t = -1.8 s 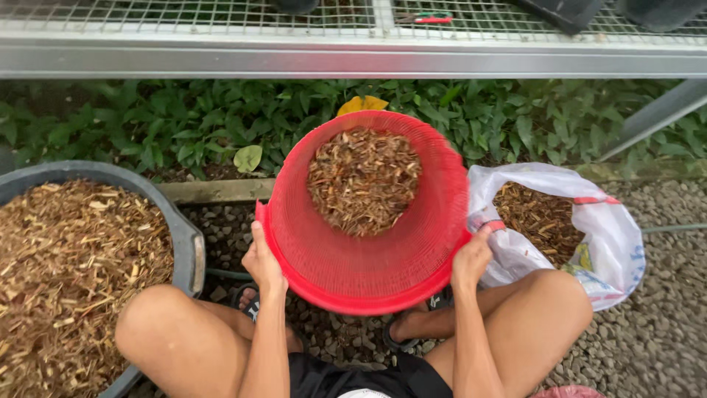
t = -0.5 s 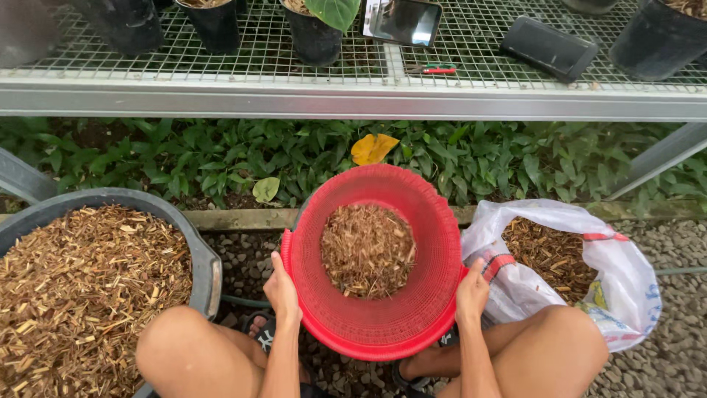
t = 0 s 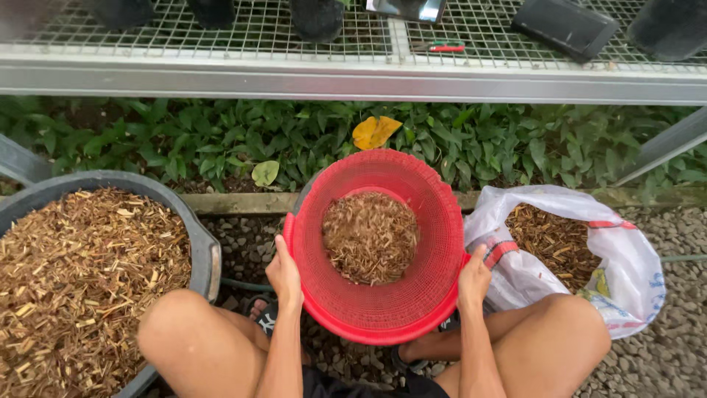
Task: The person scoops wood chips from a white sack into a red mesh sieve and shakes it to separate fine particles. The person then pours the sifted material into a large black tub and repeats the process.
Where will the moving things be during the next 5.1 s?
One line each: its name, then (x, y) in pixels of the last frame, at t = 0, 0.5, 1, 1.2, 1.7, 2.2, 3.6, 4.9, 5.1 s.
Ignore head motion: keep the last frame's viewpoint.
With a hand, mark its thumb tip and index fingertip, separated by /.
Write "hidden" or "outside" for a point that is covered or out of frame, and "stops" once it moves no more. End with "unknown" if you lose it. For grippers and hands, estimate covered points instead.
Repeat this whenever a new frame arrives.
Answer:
red mesh sieve: (377, 247) (377, 255) (378, 251) (379, 245) (375, 252) (373, 255) (384, 230) (380, 264) (383, 245)
left hand: (278, 243)/(294, 265) (283, 245)/(296, 272) (281, 244)/(296, 261) (278, 247)/(293, 260) (278, 245)/(293, 269) (268, 247)/(287, 273) (271, 242)/(292, 252) (284, 244)/(298, 270) (273, 246)/(294, 249)
right hand: (484, 251)/(467, 276) (481, 254)/(463, 277) (486, 251)/(467, 274) (497, 254)/(472, 268) (484, 256)/(462, 277) (483, 257)/(460, 275) (502, 258)/(479, 279) (488, 258)/(467, 281) (502, 260)/(477, 282)

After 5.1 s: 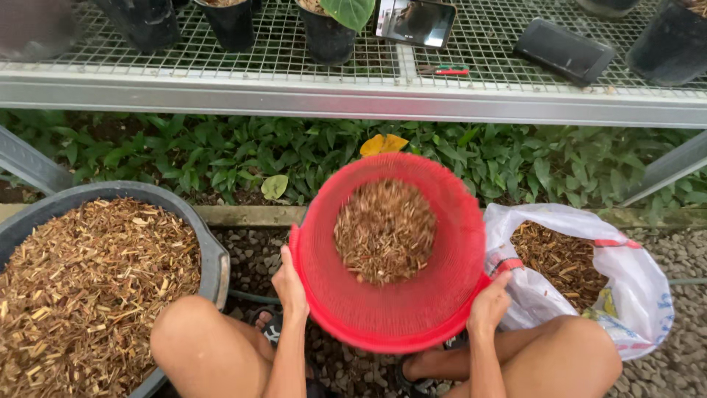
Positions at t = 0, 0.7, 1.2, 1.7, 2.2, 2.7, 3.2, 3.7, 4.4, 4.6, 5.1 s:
red mesh sieve: (390, 252) (399, 234) (396, 236) (392, 249) (388, 258) (388, 267) (388, 268) (394, 245) (390, 271) (392, 259) (390, 266)
left hand: (284, 249)/(304, 253) (284, 249)/(295, 274) (284, 249)/(300, 263) (283, 252)/(304, 254) (289, 246)/(309, 261) (297, 250)/(306, 275) (299, 247)/(308, 273) (289, 246)/(303, 269) (295, 250)/(310, 277) (289, 252)/(311, 268) (294, 249)/(305, 280)
right hand: (507, 271)/(482, 292) (517, 273)/(493, 290) (514, 273)/(486, 285) (508, 271)/(486, 294) (497, 266)/(478, 288) (490, 270)/(470, 291) (492, 269)/(472, 289) (509, 272)/(485, 292) (496, 270)/(477, 290) (504, 271)/(483, 295) (498, 270)/(478, 294)

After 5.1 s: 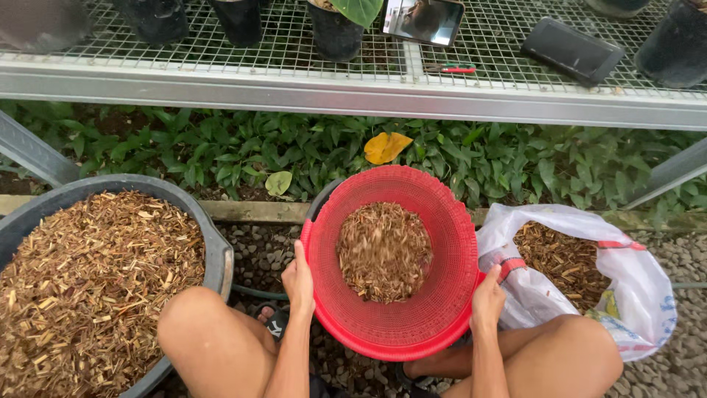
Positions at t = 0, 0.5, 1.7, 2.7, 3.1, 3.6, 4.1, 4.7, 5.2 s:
red mesh sieve: (391, 263) (389, 261) (389, 261) (402, 233) (392, 253) (391, 254) (392, 257) (395, 247) (400, 235)
left hand: (296, 245)/(306, 275) (295, 244)/(310, 272) (298, 242)/(308, 270) (286, 246)/(299, 268) (292, 242)/(310, 249) (293, 240)/(306, 267) (297, 243)/(311, 266) (295, 241)/(309, 262) (288, 244)/(304, 262)
right hand: (499, 269)/(478, 293) (496, 267)/(476, 292) (493, 264)/(470, 281) (518, 270)/(489, 276) (505, 267)/(477, 276) (496, 264)/(474, 284) (501, 263)/(483, 277) (507, 263)/(482, 279) (518, 271)/(491, 287)

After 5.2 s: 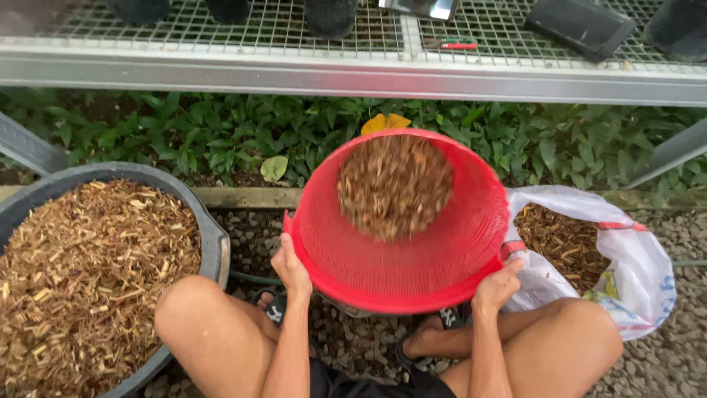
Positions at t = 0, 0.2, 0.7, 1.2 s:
red mesh sieve: (399, 221) (393, 237) (399, 218) (388, 247)
right hand: (518, 257)/(491, 272) (506, 251)/(481, 271) (516, 255)/(492, 277) (495, 252)/(477, 274)

